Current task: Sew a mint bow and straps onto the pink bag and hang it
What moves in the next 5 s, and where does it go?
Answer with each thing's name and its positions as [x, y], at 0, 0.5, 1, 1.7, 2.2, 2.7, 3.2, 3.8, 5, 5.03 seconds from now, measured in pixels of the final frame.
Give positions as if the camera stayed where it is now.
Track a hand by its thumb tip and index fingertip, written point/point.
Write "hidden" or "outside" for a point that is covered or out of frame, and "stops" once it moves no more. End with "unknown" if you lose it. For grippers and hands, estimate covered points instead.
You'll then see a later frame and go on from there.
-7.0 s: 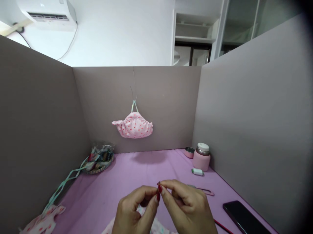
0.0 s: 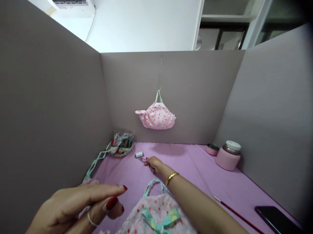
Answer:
pink thread snips: [144, 161] [149, 161] [206, 171] [214, 174] stops
sewing needle with thread: hidden hidden hidden [166, 184] [168, 181] [169, 179] [179, 179] hidden hidden hidden
right hand: [145, 160]/[145, 163] [150, 161]/[151, 163] [204, 165]/[202, 163] [236, 173]/[233, 178] [181, 182]/[173, 182] [209, 163]/[206, 164] [185, 175]/[186, 184] [188, 180]/[188, 189] [194, 178]/[193, 186] [195, 178]/[193, 186]

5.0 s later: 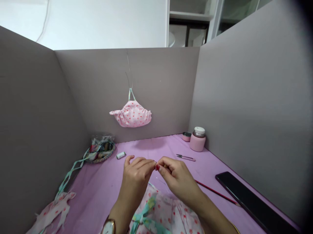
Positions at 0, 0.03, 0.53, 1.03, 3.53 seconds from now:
sewing needle with thread: hidden hidden hidden [158, 166] [207, 98]
left hand: [153, 165]/[158, 166] [153, 165]/[158, 166] [155, 168]/[151, 173] [154, 166]/[146, 170] outside/[78, 210]
right hand: [158, 166]/[158, 173] [159, 166]/[158, 174] [160, 164]/[160, 172] [160, 161]/[162, 168] [208, 105]/[210, 107]

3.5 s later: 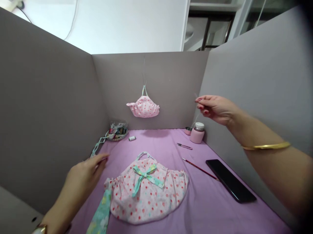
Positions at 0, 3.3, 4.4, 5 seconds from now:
pink dotted fabric bag: [147, 193] [147, 193] [147, 186] [148, 184]
mint fabric bow: [145, 175] [145, 175] [146, 170] [147, 168]
left hand: [116, 157]/[118, 148] [152, 154]/[153, 154] [142, 158]/[143, 157] [146, 163]/[147, 161]
right hand: [196, 102]/[196, 103] [226, 116]/[222, 117] [166, 175]/[167, 179] [165, 176]/[166, 180]

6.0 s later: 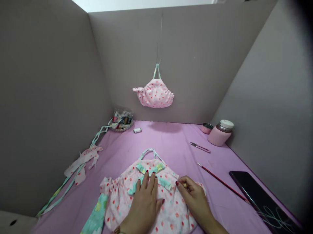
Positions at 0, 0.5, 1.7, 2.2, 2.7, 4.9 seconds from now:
pink dotted fabric bag: [159, 198] [159, 198] [155, 200] [156, 201] [155, 201] [176, 195]
mint fabric bow: [150, 174] [150, 174] [150, 175] [150, 175] [151, 175] [154, 190]
sewing needle with thread: hidden hidden [171, 164] [176, 163] [171, 166] [159, 195]
left hand: [160, 197]/[158, 178] [162, 198]/[160, 178] [151, 172]/[148, 167] [151, 173]/[146, 172] [151, 173]/[146, 170] [160, 190]/[166, 191]
right hand: [177, 181]/[178, 188] [164, 177]/[159, 176] [176, 168]/[171, 166] [178, 167]/[174, 169] [174, 169]/[171, 171] [165, 201]/[157, 205]

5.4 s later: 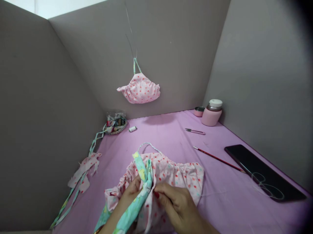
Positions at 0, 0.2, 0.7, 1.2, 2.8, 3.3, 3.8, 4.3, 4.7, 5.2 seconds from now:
mint fabric bow: [147, 185] [147, 186] [146, 187] [148, 187] [142, 182] [145, 184] [147, 185] [150, 187] [152, 188] [155, 187]
right hand: [160, 194]/[151, 198] [161, 196]/[148, 197] [161, 197]/[147, 194] [158, 194]/[154, 201] [159, 192]/[157, 200] [158, 193]/[155, 201] [159, 194]/[153, 199] [156, 194]/[153, 201] [158, 193]/[156, 201] [158, 190]/[159, 196]

